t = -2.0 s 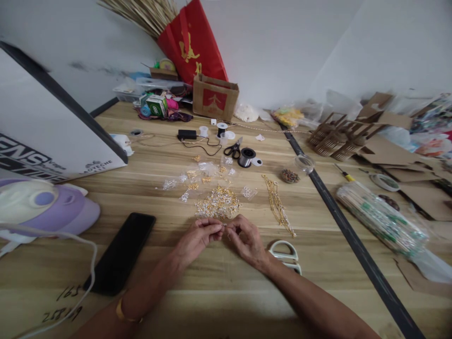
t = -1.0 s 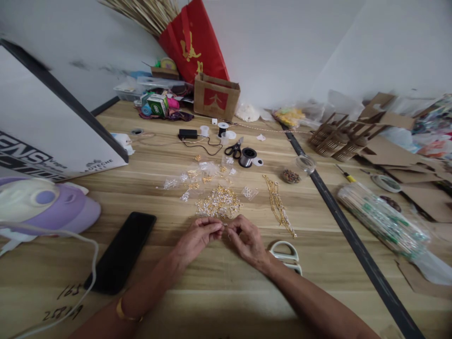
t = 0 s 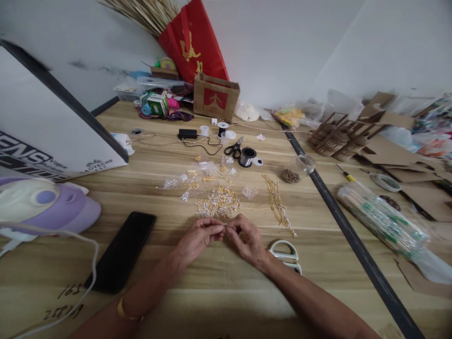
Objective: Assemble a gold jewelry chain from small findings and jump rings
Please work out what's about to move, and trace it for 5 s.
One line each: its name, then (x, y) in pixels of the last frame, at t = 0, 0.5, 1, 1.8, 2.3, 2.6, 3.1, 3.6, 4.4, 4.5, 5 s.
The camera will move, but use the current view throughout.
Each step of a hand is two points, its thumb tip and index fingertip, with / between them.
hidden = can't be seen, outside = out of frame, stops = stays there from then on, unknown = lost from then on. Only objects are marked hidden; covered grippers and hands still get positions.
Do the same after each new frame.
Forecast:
right hand: (229, 230)/(229, 233) (228, 230)/(228, 233) (228, 230)/(228, 234) (228, 230)/(227, 233) (226, 231)/(227, 227) (226, 231)/(227, 228) (224, 232)/(226, 231) (237, 224)/(230, 228) (233, 227)/(231, 223) (225, 234)/(227, 227) (227, 227)/(226, 230)

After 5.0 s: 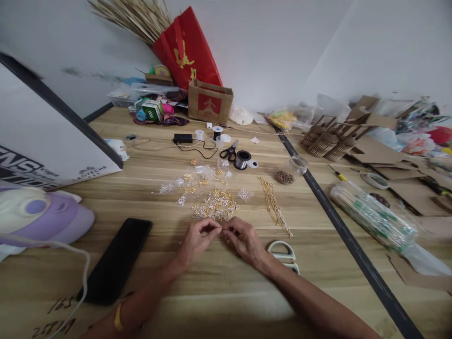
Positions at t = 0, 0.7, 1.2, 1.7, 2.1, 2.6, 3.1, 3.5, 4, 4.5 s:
thin beaded gold chain: (222, 232) (229, 225) (222, 231) (223, 232) (217, 230) (215, 228) (217, 229) (219, 234) (219, 236) (217, 238)
left hand: (220, 229)/(221, 232) (226, 236)/(226, 242) (216, 232)/(222, 231) (216, 227)/(217, 231) (203, 228)/(202, 234) (195, 242)/(195, 247) (202, 236)/(203, 243) (210, 246)/(212, 250) (211, 233)/(225, 232) (195, 246)/(199, 248)
right hand: (224, 230)/(223, 234) (237, 218)/(240, 224) (236, 233)/(236, 237) (238, 232)/(238, 237) (236, 233)/(238, 239) (234, 238)/(233, 243) (235, 237)/(233, 241) (239, 234)/(241, 239) (235, 236)/(234, 240) (232, 234)/(233, 238)

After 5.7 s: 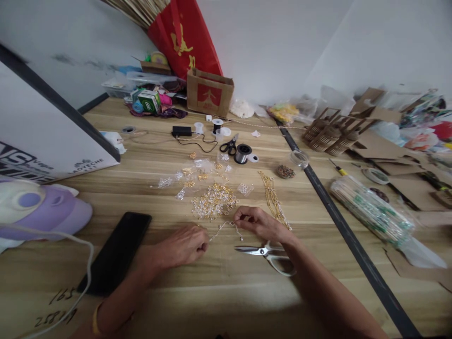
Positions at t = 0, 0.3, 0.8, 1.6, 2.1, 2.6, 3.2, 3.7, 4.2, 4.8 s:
thin beaded gold chain: (219, 230) (222, 226) (227, 223) (218, 232) (199, 242) (235, 227) (238, 233) (231, 226) (227, 238) (229, 226)
white-handled scissors: (269, 252) (269, 252) (269, 252) (278, 257) (277, 271) stops
left hand: (198, 248)/(200, 254) (209, 251)/(208, 258) (221, 242)/(221, 250) (260, 266)/(268, 262) (239, 242)/(241, 250) (229, 228)/(229, 234) (240, 238)/(247, 235) (238, 228)/(237, 229) (236, 229)/(234, 239) (226, 240)/(220, 251)
right hand: (236, 223)/(237, 226) (236, 224)/(239, 227) (245, 232)/(245, 237) (242, 218)/(243, 219) (243, 214)/(246, 219) (246, 225)/(247, 230) (245, 221)/(247, 225) (233, 218)/(235, 223) (235, 231)/(235, 237) (252, 224)/(247, 222)

